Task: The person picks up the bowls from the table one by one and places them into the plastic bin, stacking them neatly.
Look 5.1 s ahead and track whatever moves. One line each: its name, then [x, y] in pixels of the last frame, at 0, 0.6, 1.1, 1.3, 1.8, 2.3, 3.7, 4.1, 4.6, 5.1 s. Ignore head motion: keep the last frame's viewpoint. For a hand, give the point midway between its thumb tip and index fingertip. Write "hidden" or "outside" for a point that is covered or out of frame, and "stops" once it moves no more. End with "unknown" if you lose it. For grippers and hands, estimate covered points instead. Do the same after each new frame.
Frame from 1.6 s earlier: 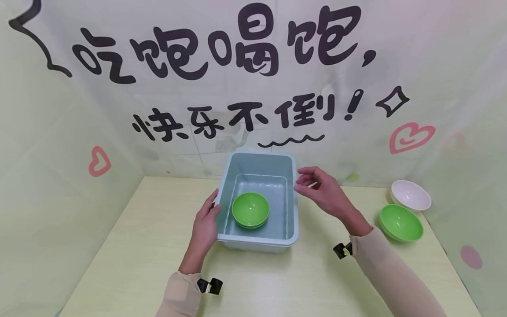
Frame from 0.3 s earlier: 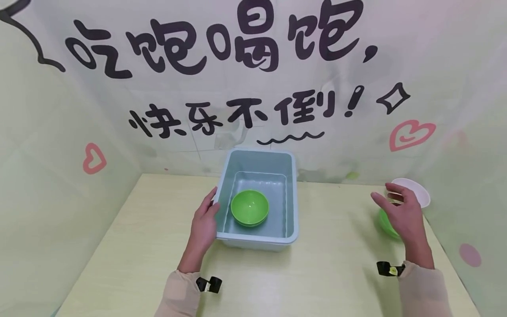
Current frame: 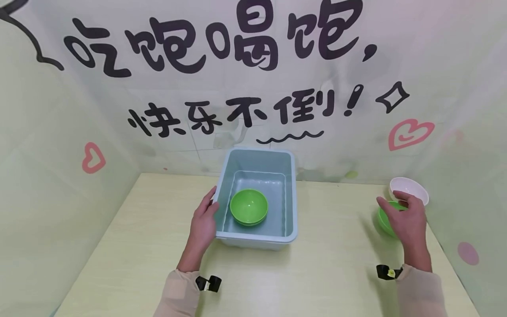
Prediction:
green plastic bowl: [395, 219] [395, 219] [399, 218] [399, 217] [398, 216] [398, 216] [399, 210] [393, 200] [382, 190] [366, 182]
right hand: [379, 195] [392, 206] [397, 211] [396, 213] [393, 215] [394, 216] [395, 209] [390, 198] [377, 187] [362, 181]

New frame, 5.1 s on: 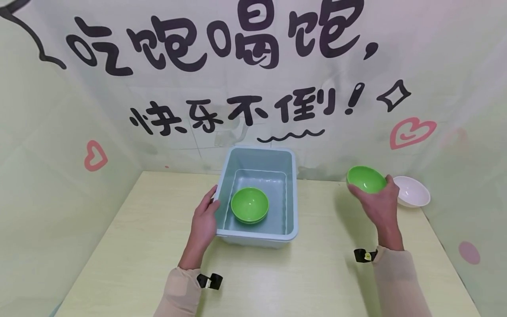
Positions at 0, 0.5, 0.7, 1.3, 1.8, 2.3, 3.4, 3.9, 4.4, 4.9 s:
green plastic bowl: [367, 181] [357, 176] [354, 173] [345, 167] [327, 166] [305, 168] [277, 176] [264, 183] [256, 192] [253, 197]
right hand: [363, 179] [354, 174] [351, 171] [340, 164] [325, 163] [302, 167] [273, 175] [259, 183] [251, 189] [248, 193]

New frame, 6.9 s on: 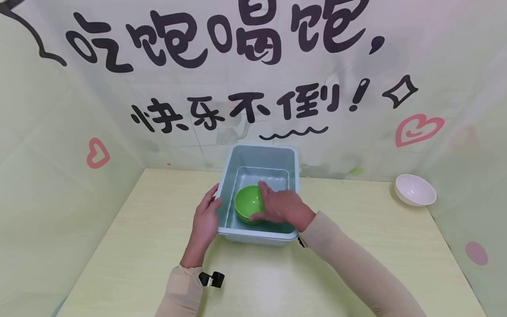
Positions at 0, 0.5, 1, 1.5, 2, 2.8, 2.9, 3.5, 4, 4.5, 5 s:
right hand: [248, 200] [246, 197] [247, 186] [257, 183] [277, 178] [305, 176] [308, 176] [337, 174] [364, 180] [386, 186] [405, 194]

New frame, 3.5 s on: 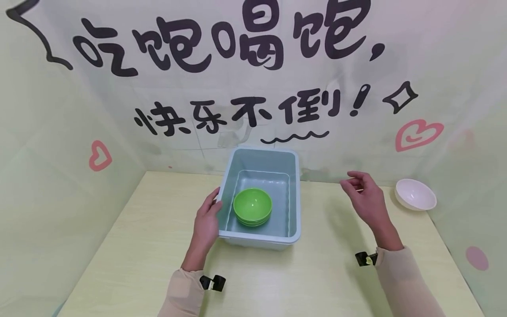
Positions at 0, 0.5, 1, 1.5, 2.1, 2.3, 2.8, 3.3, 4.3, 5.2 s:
right hand: [337, 177] [364, 184] [386, 190] [405, 198] [415, 204] [415, 204] [412, 202] stops

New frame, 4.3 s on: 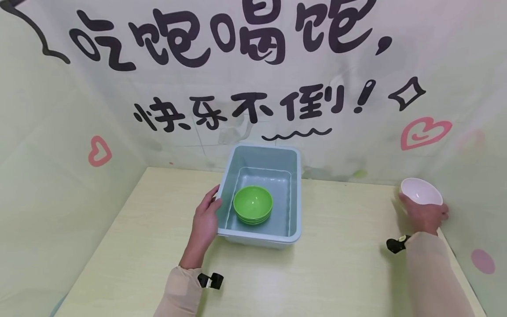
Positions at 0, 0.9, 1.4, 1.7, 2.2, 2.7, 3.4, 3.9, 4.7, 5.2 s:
white plastic bowl: [421, 194] [423, 196] [422, 191] [421, 186] [416, 176] [414, 165] [395, 159] [388, 157] [365, 152] [353, 154]
right hand: [417, 200] [417, 200] [416, 196] [416, 191] [411, 179] [408, 169] [389, 163] [383, 161] [362, 158] [351, 159]

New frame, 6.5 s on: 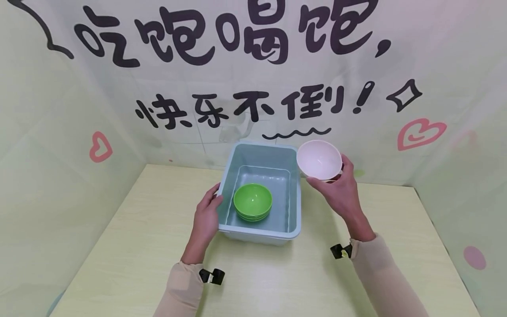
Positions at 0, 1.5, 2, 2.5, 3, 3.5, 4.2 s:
white plastic bowl: [319, 160] [285, 171] [276, 175] [267, 180] [264, 187] [262, 188] [254, 195]
right hand: [317, 165] [283, 176] [275, 179] [267, 184] [263, 190] [263, 191] [261, 196]

